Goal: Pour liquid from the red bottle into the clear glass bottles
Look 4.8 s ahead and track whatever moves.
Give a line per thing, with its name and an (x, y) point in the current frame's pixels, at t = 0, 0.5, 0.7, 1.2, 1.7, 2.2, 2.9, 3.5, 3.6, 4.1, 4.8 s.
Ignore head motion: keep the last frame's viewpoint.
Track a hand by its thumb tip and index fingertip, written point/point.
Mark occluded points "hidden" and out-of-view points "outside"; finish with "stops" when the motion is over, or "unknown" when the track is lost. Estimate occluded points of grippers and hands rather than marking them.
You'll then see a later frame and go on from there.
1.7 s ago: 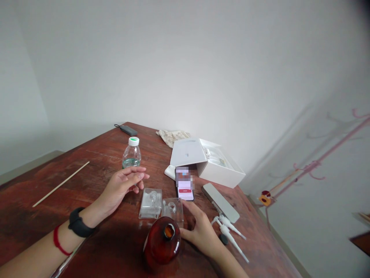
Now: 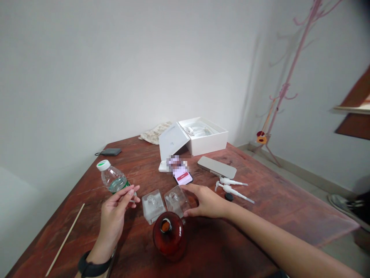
left hand: (135, 191)/(133, 188) (136, 192)/(132, 192) (136, 191)/(133, 192) (139, 193)/(136, 188) (136, 190)/(134, 181) (138, 194)/(137, 195) (132, 191)/(132, 190) (132, 192)/(133, 192) (134, 189)/(134, 186) (140, 193)/(138, 191) (135, 192)/(135, 191)
right hand: (185, 219)/(177, 188) (186, 214)/(179, 184) (186, 214)/(178, 181) (186, 211)/(177, 185) (185, 210)/(177, 186) (185, 211)/(177, 186) (185, 211)/(177, 186) (185, 214)/(176, 187) (185, 215)/(176, 187) (185, 216)/(177, 186) (185, 215)/(180, 189)

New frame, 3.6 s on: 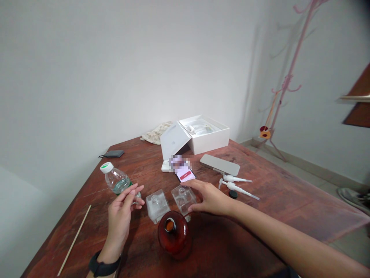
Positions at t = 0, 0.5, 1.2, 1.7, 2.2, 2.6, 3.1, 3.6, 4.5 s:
left hand: (138, 190)/(138, 187) (144, 193)/(142, 191) (138, 193)/(139, 191) (138, 195)/(139, 195) (142, 191)/(141, 186) (141, 190)/(141, 185) (139, 192)/(140, 188) (138, 191)/(133, 179) (135, 190)/(139, 186)

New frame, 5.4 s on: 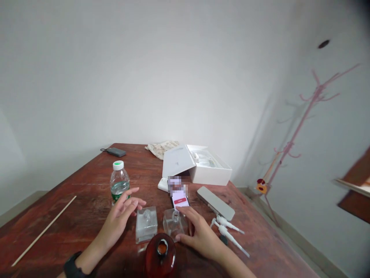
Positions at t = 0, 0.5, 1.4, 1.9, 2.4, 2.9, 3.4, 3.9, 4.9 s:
clear square glass bottle: (175, 222) (168, 225) (168, 217) (167, 215) stops
frosted square glass bottle: (146, 225) (146, 225) (146, 225) (146, 225) (146, 225) (147, 225) (146, 224) (144, 215) (150, 219)
left hand: (138, 199)/(138, 191) (140, 202)/(143, 203) (142, 211)/(146, 213) unknown

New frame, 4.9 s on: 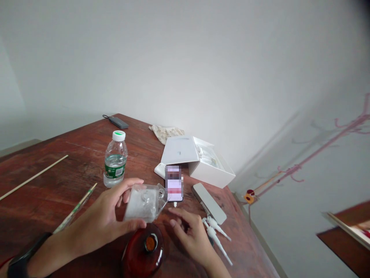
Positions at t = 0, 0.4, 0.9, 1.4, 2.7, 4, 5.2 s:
clear square glass bottle: (161, 198) (161, 198) (161, 198) (161, 198) (161, 198) (156, 200) (145, 188)
frosted square glass bottle: (142, 204) (143, 202) (145, 201) (147, 205) (160, 212) (177, 205) (186, 199)
left hand: (145, 221)/(141, 185) (147, 214)/(143, 184) (148, 218)/(145, 187) (147, 222)/(149, 187) (146, 225)/(152, 189) (142, 226)/(164, 220) (136, 204)/(152, 197)
right hand: (169, 222)/(165, 212) (162, 232)/(165, 202) (162, 233)/(162, 199) (148, 240)/(160, 197) (156, 236)/(165, 201) (175, 222)/(178, 196) (183, 211)/(188, 192)

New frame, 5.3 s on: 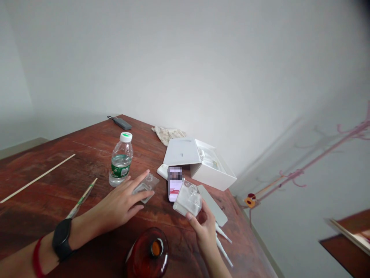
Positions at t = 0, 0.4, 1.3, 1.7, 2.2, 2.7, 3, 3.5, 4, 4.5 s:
frosted square glass bottle: (188, 200) (188, 199) (192, 200) (195, 200) (189, 199) (189, 198) (182, 203) (183, 206) (187, 206) (187, 206)
left hand: (138, 201)/(153, 193) (144, 205)/(148, 195) (142, 209)/(138, 227) (136, 213)/(142, 231) (135, 223)/(146, 230) (142, 215)/(150, 230) (145, 210)/(152, 232) (147, 215)/(154, 238) (143, 222)/(153, 238) (145, 221)/(153, 235)
right hand: (186, 211)/(190, 194) (186, 210)/(190, 195) (189, 212)/(193, 197) (190, 212)/(196, 195) (188, 211)/(191, 194) (187, 211)/(189, 193) (178, 219)/(185, 197) stops

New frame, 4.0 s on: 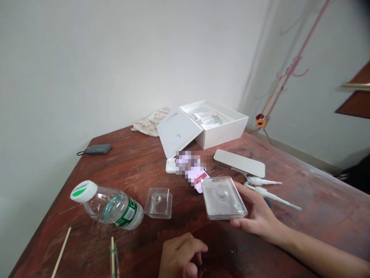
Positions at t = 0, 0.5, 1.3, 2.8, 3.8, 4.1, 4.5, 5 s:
frosted square glass bottle: (223, 198) (224, 198) (226, 190) outside (273, 243) (277, 247) (275, 246) (273, 247)
left hand: outside/(211, 256) outside/(211, 257) (192, 270)/(210, 258) outside/(218, 258) outside/(216, 239) outside/(222, 251) outside/(221, 246) outside/(221, 245)
right hand: (228, 222)/(215, 184) (229, 224)/(215, 183) (230, 216)/(222, 178) outside/(274, 248) outside/(273, 229) outside/(270, 230) outside/(274, 229) outside/(271, 230)

